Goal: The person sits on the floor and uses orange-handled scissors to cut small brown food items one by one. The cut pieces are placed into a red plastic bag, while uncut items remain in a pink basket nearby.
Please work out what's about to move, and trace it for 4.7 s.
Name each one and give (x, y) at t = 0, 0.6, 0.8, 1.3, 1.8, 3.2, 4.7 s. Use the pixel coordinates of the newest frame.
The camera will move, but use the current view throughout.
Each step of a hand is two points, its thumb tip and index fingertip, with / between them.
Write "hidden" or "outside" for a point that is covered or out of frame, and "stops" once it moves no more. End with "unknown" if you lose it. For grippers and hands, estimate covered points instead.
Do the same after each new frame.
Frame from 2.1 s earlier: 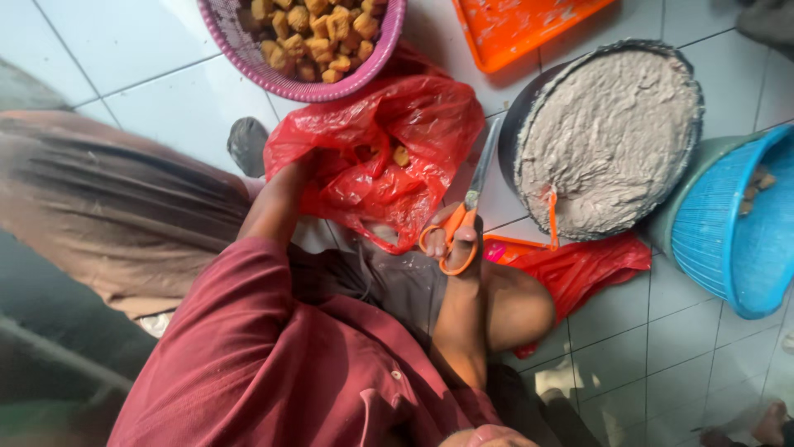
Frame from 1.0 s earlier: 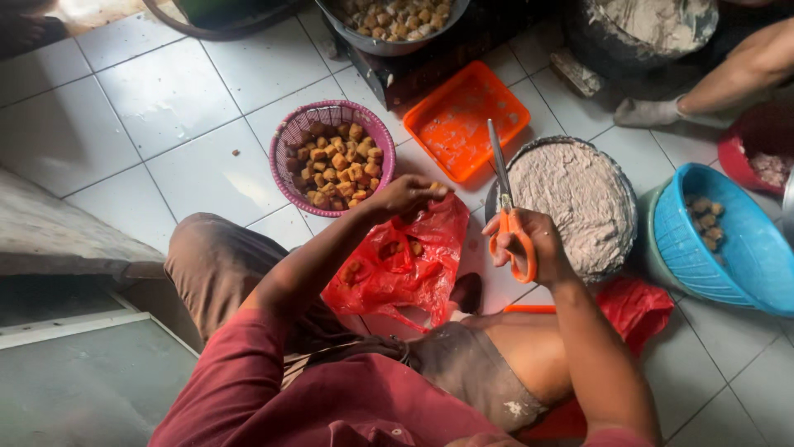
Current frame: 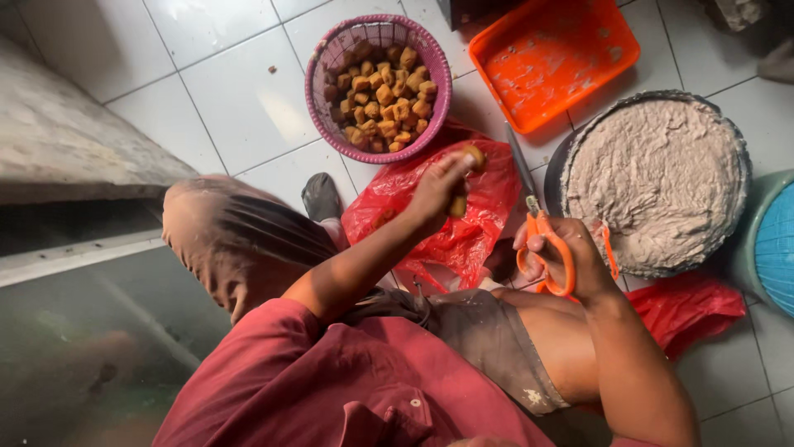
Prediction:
orange-handled scissors: (532, 206) (579, 192) (582, 193) (580, 232) (559, 215) (581, 254) (542, 258)
brown fried tofu cube: (473, 156) (550, 200) (555, 167) (580, 108) hidden hidden hidden
brown fried tofu cube: (458, 205) hidden hidden hidden (440, 165) hidden hidden
left hand: (466, 149)/(478, 148) (533, 185)/(546, 187) (550, 171)/(559, 166) (565, 124)/(575, 116) (445, 128)/(466, 131) (404, 236)/(401, 237) (498, 141)/(527, 135)
right hand: (534, 234)/(524, 242) (544, 218)/(545, 213) (551, 224)/(546, 223) (612, 284)/(535, 254) (550, 253)/(545, 257) (609, 278)/(566, 279) (571, 299)/(500, 285)

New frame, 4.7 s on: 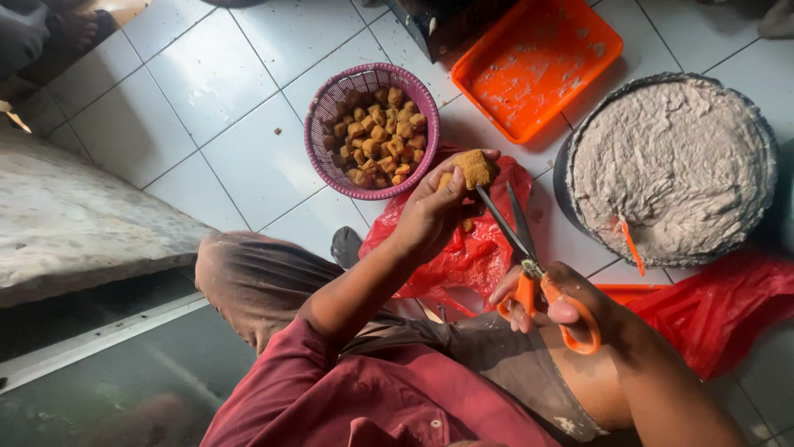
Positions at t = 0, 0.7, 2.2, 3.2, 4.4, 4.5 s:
orange-handled scissors: (531, 268) (550, 222) (527, 234) (521, 244) (527, 265) (525, 265)
brown fried tofu cube: hidden (464, 220) (475, 148) hidden hidden hidden
brown fried tofu cube: hidden hidden (441, 166) (416, 147) (437, 177) (457, 171)
left hand: (460, 165)/(491, 153) (492, 222)/(500, 214) (466, 149)/(487, 140) (412, 147)/(414, 128) (426, 175)/(445, 157) (442, 179)/(461, 153)
right hand: (562, 306)/(499, 301) (584, 254)/(521, 264) (559, 267)/(502, 265) (533, 285)/(514, 283) (550, 303)/(514, 305) (555, 303)/(508, 303)

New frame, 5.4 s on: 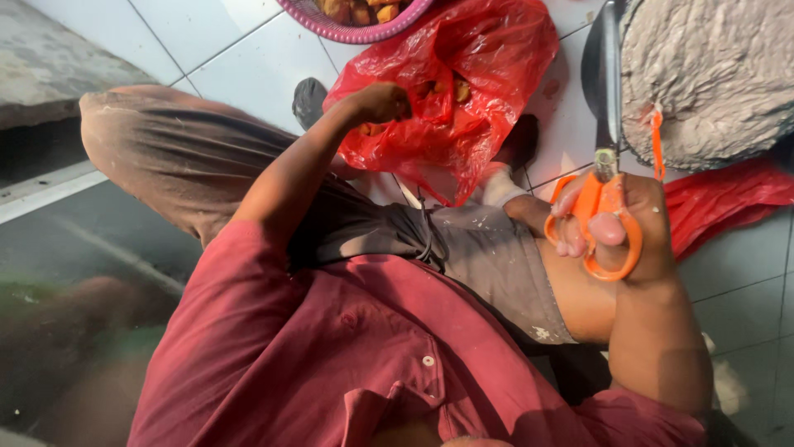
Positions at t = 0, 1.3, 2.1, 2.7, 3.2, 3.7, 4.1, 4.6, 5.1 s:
orange-handled scissors: (605, 163) (560, 175) (546, 168) (522, 169) (541, 156) (540, 171) (515, 191) (635, 208) (662, 197)
brown fried tofu cube: hidden hidden (465, 31) (494, 84) hidden hidden hidden hidden hidden
brown fried tofu cube: hidden hidden hidden hidden outside (515, 10) (481, 94) hidden hidden
left hand: (417, 100)/(420, 96) (502, 15)/(520, 8) outside (442, 16)/(520, 35) outside (496, 26)/outside (473, 114)/(477, 54) (403, 103)/(401, 87) (389, 134)/(384, 124)
right hand: (606, 230)/(564, 213) (611, 240)/(517, 212) (551, 221)/(527, 206) (520, 217)/(505, 200) (539, 202)/(521, 194) (584, 230)/(507, 206) (530, 249)/(494, 218) (614, 264)/(575, 230) (633, 244)/(590, 221)

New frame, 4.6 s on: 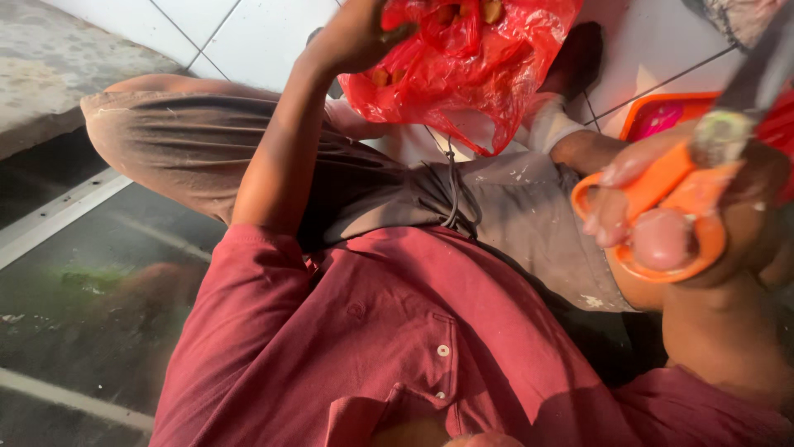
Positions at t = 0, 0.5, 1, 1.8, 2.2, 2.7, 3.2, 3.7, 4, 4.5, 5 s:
orange-handled scissors: (720, 137) (773, 112) (712, 56) (640, 32) (594, 85) (566, 109) (574, 79) (549, 95) (554, 114) (631, 99) (630, 111)
brown fried tofu cube: hidden hidden hidden hidden outside (508, 3) hidden hidden hidden hidden hidden
left hand: (413, 32)/(411, 11) (413, 72)/(407, 61) (459, 41)/(453, 34) (478, 20)/(489, 14) outside (520, 32)/(526, 13) outside outside outside outside (401, 72)/(398, 62)
right hand: (678, 225)/(625, 176) (714, 192)/(653, 159) (650, 155)/(620, 115) (613, 118)/(595, 105) (662, 171)/(539, 138) (580, 177)/(543, 154) (586, 150)/(552, 140) (584, 163)/(526, 146) (594, 190)/(525, 159) (608, 191)/(588, 163) (616, 209)/(587, 166)

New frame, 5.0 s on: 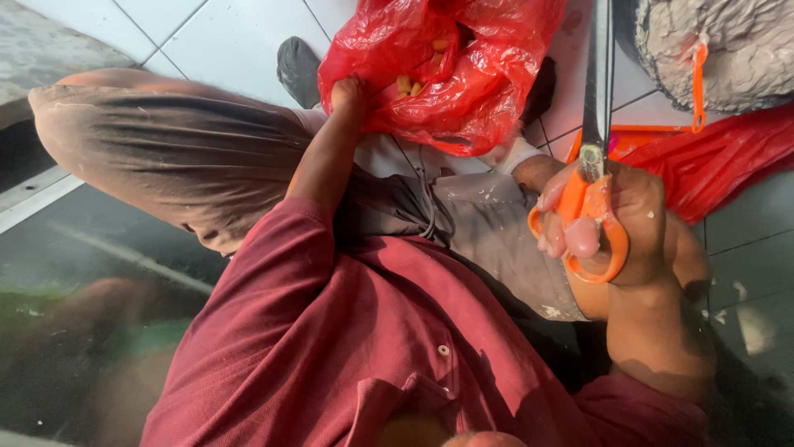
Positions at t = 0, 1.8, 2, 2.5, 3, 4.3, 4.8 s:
orange-handled scissors: (592, 161) (606, 165) (605, 163) (592, 121) (572, 131) (547, 157) (528, 172)
brown fried tofu cube: hidden hidden hidden hidden outside outside (489, 57)
left hand: (374, 92)/(371, 82) outside (424, 61)/(415, 43) (438, 94)/(439, 76) outside outside (443, 41)/outside
right hand: (583, 243)/(555, 202) (590, 249)/(563, 203) (586, 216)/(561, 196) (566, 193)/(550, 162) (583, 214)/(528, 169) (572, 222)/(522, 199) (565, 242)/(498, 203)

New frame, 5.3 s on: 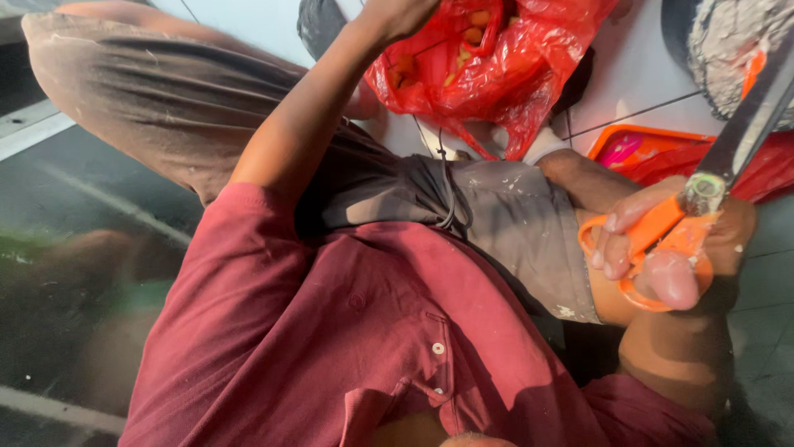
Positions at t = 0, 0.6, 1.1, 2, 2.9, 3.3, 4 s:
orange-handled scissors: (702, 194) (668, 172) (631, 190) (619, 145) (618, 172) (689, 180) (685, 188)
brown fried tofu cube: hidden hidden outside (588, 34) (603, 50) hidden hidden
right hand: (687, 272)/(632, 218) (655, 257)/(610, 210) (662, 276)/(579, 222) (612, 206)/(578, 173) (654, 244)/(568, 212) (661, 263)/(624, 219) (648, 262)/(621, 225)

